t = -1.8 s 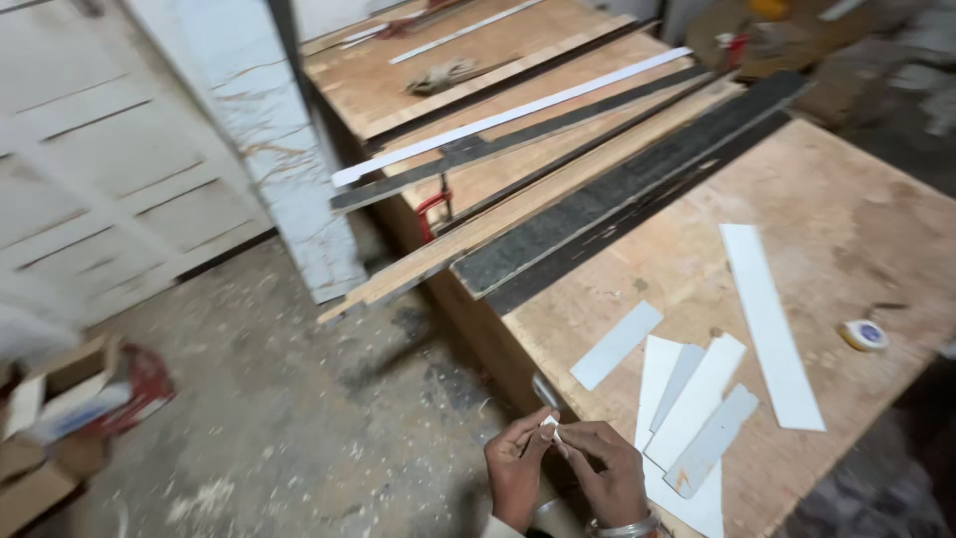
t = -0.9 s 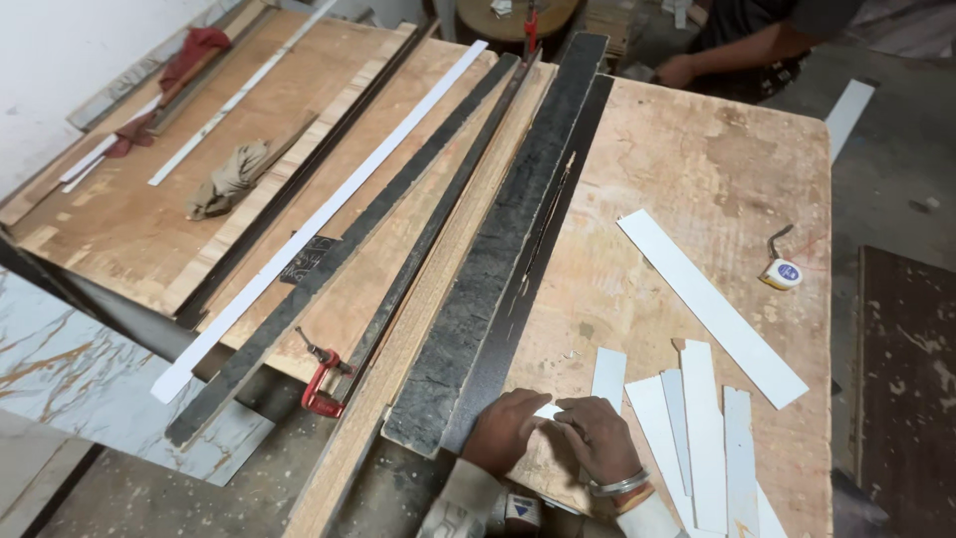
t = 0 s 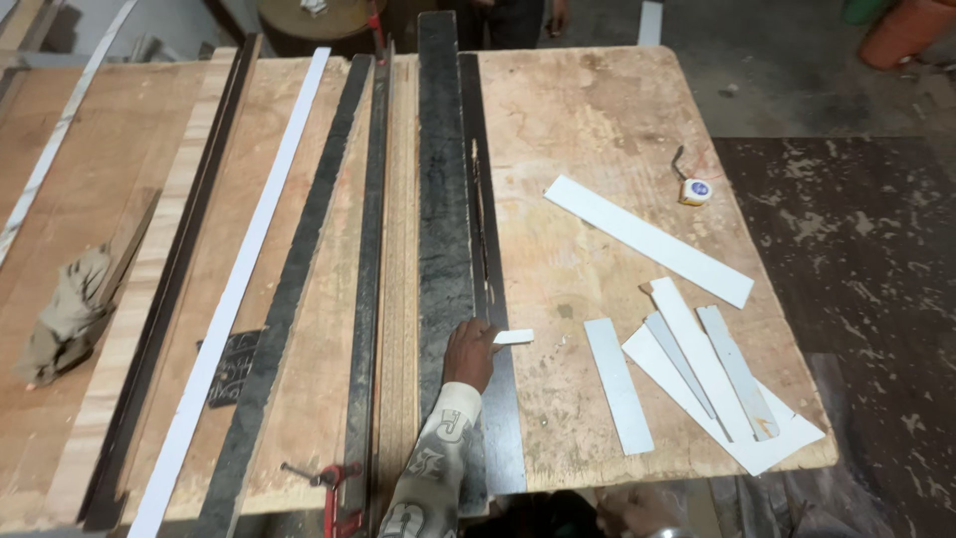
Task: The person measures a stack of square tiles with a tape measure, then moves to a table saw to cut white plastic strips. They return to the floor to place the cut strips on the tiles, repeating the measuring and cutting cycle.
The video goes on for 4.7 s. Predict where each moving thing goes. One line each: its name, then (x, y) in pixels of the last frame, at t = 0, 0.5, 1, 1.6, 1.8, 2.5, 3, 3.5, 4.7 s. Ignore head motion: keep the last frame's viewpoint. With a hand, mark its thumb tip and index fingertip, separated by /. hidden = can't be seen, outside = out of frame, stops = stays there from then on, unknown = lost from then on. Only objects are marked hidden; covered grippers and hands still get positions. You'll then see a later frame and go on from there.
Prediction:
small white laminate piece: (514, 336) (505, 333) (504, 335) (504, 336) (504, 336) (502, 338) (499, 310) (491, 275) (488, 270)
left hand: (503, 341)/(502, 327) (492, 342)/(495, 328) (490, 345)/(492, 326) (482, 354)/(477, 319) (477, 358)/(474, 318) (472, 355)/(472, 325) (472, 366)/(475, 340) (472, 374)/(474, 348) (473, 375)/(475, 350)
right hand: (598, 479)/(600, 489) (588, 447)/(595, 471) (598, 451)/(590, 467) (598, 457)/(597, 479) (600, 457)/(600, 473) (520, 352)/(517, 321) (508, 316)/(511, 309) (502, 282)/(502, 272) (499, 275)/(498, 267)

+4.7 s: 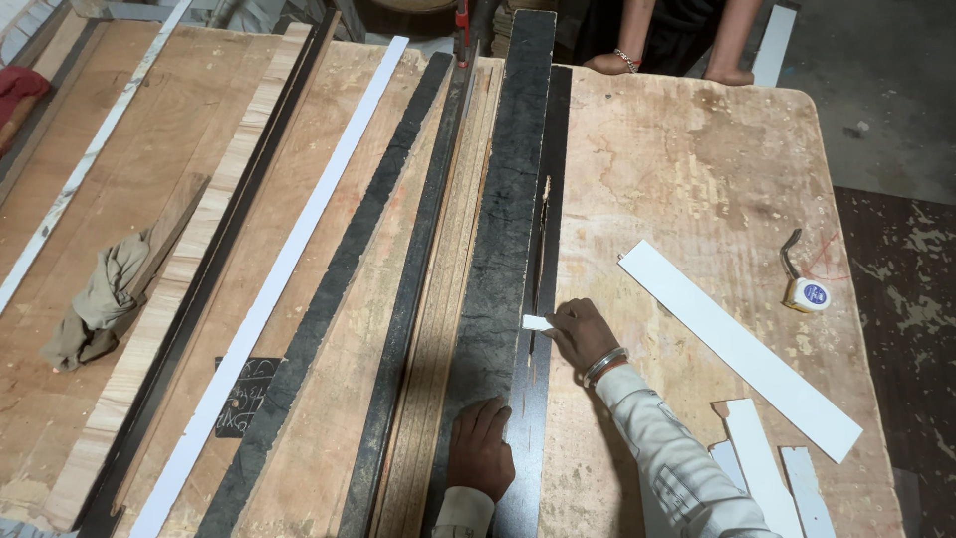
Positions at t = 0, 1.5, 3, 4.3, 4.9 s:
small white laminate piece: (538, 323) (540, 316) (562, 444) (629, 536) outside
left hand: (497, 441)/(505, 413) (499, 441)/(506, 414) (545, 430)/(543, 417) (602, 537)/(607, 518) outside
right hand: (548, 331)/(549, 320) (550, 325)/(550, 315) (575, 457)/(571, 434) outside outside

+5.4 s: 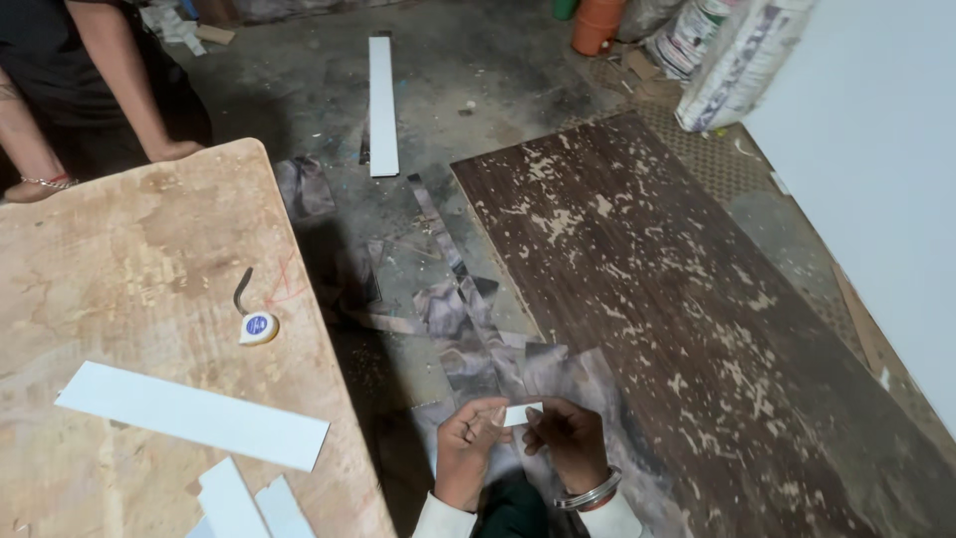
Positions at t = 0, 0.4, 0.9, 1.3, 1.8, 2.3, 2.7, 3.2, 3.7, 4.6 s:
small white laminate piece: (523, 414) (486, 298) (403, 155) (332, 109) (252, 58) (183, 51) (174, 95) (175, 119) (184, 138) (186, 142)
small white laminate piece: hidden hidden (383, 144) (313, 106) (222, 49) (167, 66) (168, 114) (167, 147) (173, 159) (177, 164)
left hand: (501, 414)/(506, 406) (464, 301)/(466, 294) (381, 145)/(380, 144) (307, 109)/(313, 110) (216, 51)/(207, 48) (157, 69)/(158, 71) (156, 115)/(160, 120) (152, 146)/(152, 150) (160, 160)/(162, 165) (165, 165)/(168, 171)
right hand: (533, 414)/(528, 405) (496, 296)/(494, 293) (416, 158)/(416, 163) (348, 108)/(348, 115) (254, 46)/(253, 51) (180, 42)/(181, 46) (166, 90)/(168, 93) (160, 115)/(163, 115) (173, 133)/(179, 132) (177, 137)/(183, 135)

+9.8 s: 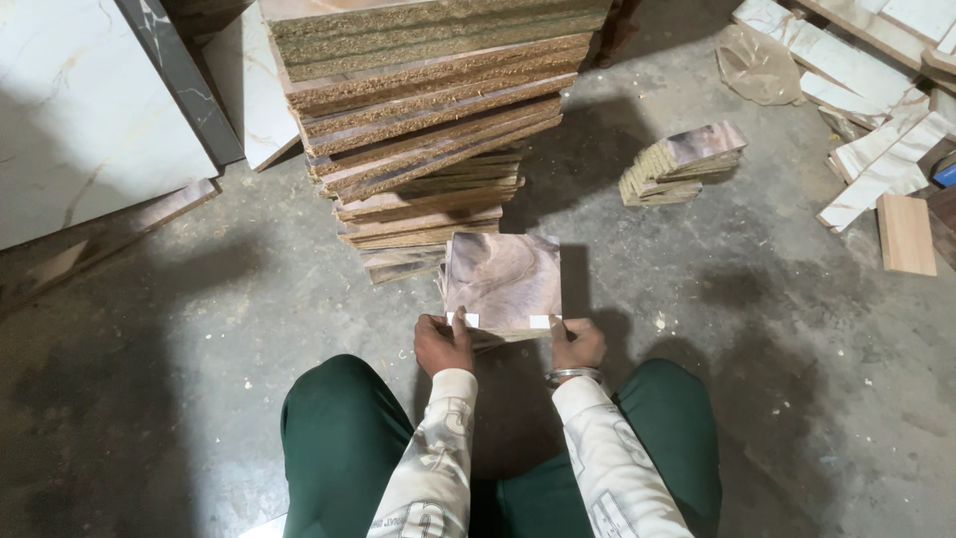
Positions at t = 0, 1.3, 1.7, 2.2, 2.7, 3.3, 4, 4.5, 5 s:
small white laminate piece: (541, 321) (541, 319) (542, 319) (541, 318) (551, 322) outside hidden hidden hidden
left hand: (463, 295)/(442, 316) (466, 296)/(447, 318) (465, 296)/(447, 318) (462, 283)/(443, 305) (445, 273)/(433, 303) (282, 397)/(289, 434) unknown
right hand: (547, 302)/(557, 314) (550, 298)/(560, 308) (551, 299)/(559, 310) (548, 288)/(557, 301) (558, 295)/(560, 290) (387, 378)/(397, 397) unknown

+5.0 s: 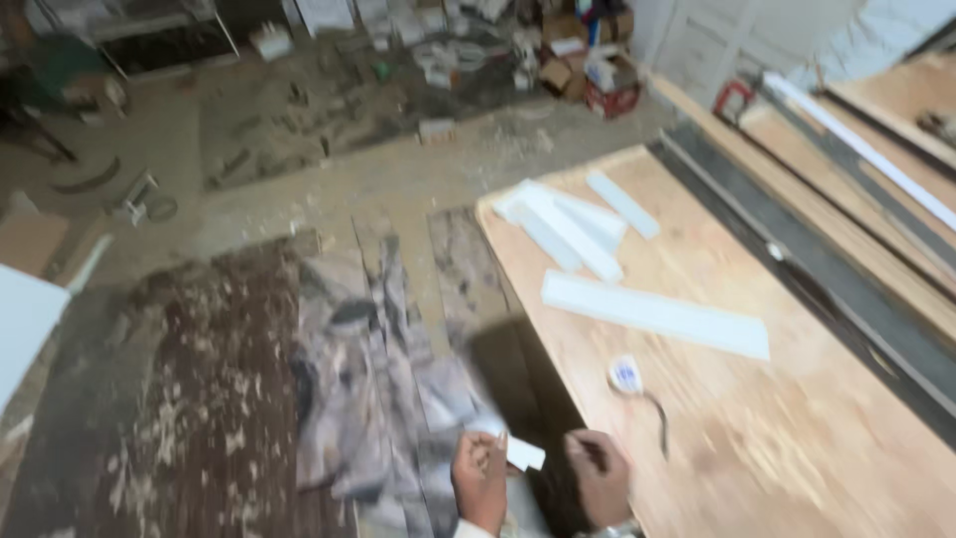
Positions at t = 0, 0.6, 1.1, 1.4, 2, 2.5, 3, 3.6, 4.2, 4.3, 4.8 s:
small white laminate piece: (526, 454) (466, 285) (495, 193) (548, 175) (632, 176) (635, 150) (635, 158) (632, 161) (632, 161) (632, 161) hidden
white and yellow tape measure: (624, 377) (635, 400) (613, 336) (600, 299) (577, 230) (558, 205) (576, 201) (582, 200) (533, 250) (521, 265) (502, 355)
long wide white laminate strip: (654, 314) (654, 314) (654, 314) (654, 314) (654, 314) (654, 314) (654, 314) (654, 314) (654, 314) (654, 314) (613, 335)
left hand: (504, 428)/(497, 431) (465, 303)/(462, 311) (510, 230)/(504, 235) (560, 220)/(554, 222) (642, 227)/(633, 226) (640, 217)/(637, 213) (631, 215)/(636, 217) (592, 228)/(592, 232) (595, 250)/(596, 258) (590, 262)/(599, 275) (561, 358)/(639, 397)
right hand: (565, 429)/(574, 423) (608, 385)/(647, 374) (600, 344)/(632, 347) (593, 299)/(622, 304) (574, 238)/(600, 243) (561, 216)/(577, 228) (576, 208)/(601, 230) (583, 184)/(619, 198) (543, 263)/(542, 272) (523, 277)/(520, 288) (506, 367)/(502, 375)

